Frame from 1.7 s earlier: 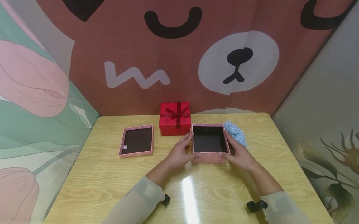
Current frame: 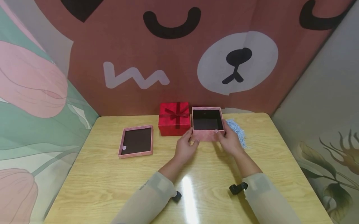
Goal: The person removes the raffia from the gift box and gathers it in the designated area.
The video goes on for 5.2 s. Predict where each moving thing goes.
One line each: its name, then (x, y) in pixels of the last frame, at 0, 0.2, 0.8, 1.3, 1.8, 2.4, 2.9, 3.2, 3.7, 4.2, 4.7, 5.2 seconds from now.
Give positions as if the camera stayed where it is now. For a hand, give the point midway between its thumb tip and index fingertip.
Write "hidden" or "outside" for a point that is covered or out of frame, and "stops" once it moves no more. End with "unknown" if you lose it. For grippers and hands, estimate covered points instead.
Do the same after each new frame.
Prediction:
red box base: (175, 130) (175, 130) (175, 130) (175, 130) (175, 130) (175, 130) (175, 130) (175, 130) (175, 130) (174, 130) (176, 136) (176, 141)
red lid with ribbon bow: (174, 114) (174, 114) (174, 114) (174, 114) (174, 114) (174, 114) (174, 114) (174, 114) (174, 114) (174, 115) (175, 119) (176, 124)
left hand: (196, 134) (197, 134) (197, 135) (194, 135) (178, 131) (168, 128) (165, 127) (164, 127) (164, 126) (164, 127) (165, 131) (164, 134)
right hand: (222, 124) (222, 123) (221, 121) (220, 118) (220, 119) (217, 118) (199, 123) (194, 125) (189, 127) (189, 127) (192, 129) (194, 131)

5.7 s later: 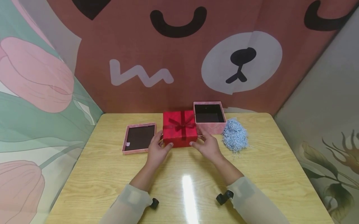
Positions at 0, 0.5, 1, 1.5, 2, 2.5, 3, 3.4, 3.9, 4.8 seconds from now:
red box base: (180, 142) (182, 151) (184, 160) (186, 166) (189, 167) (193, 168) (196, 168) (198, 164) stops
red lid with ribbon bow: (180, 126) (181, 133) (184, 141) (186, 147) (188, 148) (191, 147) (194, 147) (195, 145) (195, 142) (189, 139)
left hand: (169, 137) (169, 142) (171, 149) (173, 156) (176, 157) (179, 155) (182, 155) (182, 154) (182, 151) (174, 148)
right hand: (196, 134) (197, 139) (199, 146) (201, 154) (204, 155) (207, 154) (210, 154) (211, 153) (211, 150) (205, 147)

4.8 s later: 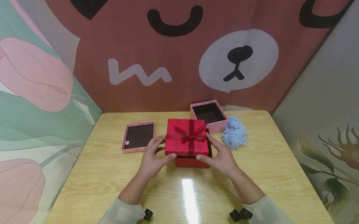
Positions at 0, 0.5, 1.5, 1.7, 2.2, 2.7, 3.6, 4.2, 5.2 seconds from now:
red lid with ribbon bow: (187, 137) (179, 135) (158, 137) (154, 136) (142, 139) (135, 147) (136, 160) (133, 168) (131, 169)
left hand: (173, 145) (164, 144) (146, 145) (142, 147) (130, 151) (121, 157) (123, 168) (122, 176) (118, 177)
right hand: (203, 144) (196, 142) (180, 146) (176, 149) (165, 154) (156, 159) (154, 167) (152, 175) (149, 178)

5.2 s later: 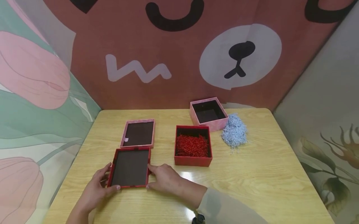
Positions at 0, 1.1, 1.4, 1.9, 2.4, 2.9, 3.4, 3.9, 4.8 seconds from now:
left hand: (117, 175) (127, 162) (134, 161) (147, 156) (159, 151) (170, 149) (178, 147) (181, 147) (181, 146)
right hand: (148, 176) (154, 170) (157, 166) (165, 159) (177, 151) (186, 145) (190, 142) (190, 141) (186, 142)

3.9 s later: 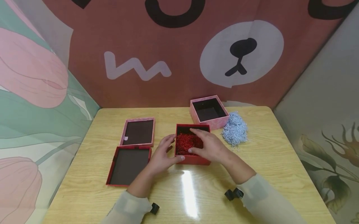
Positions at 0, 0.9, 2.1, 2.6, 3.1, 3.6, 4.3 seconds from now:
red raffia bunch: (187, 143) (187, 143) (179, 142) (181, 144) (182, 146) (182, 144) (190, 140)
right hand: (191, 140) (187, 141) (181, 147) (183, 149) (184, 154) (185, 154) (190, 142)

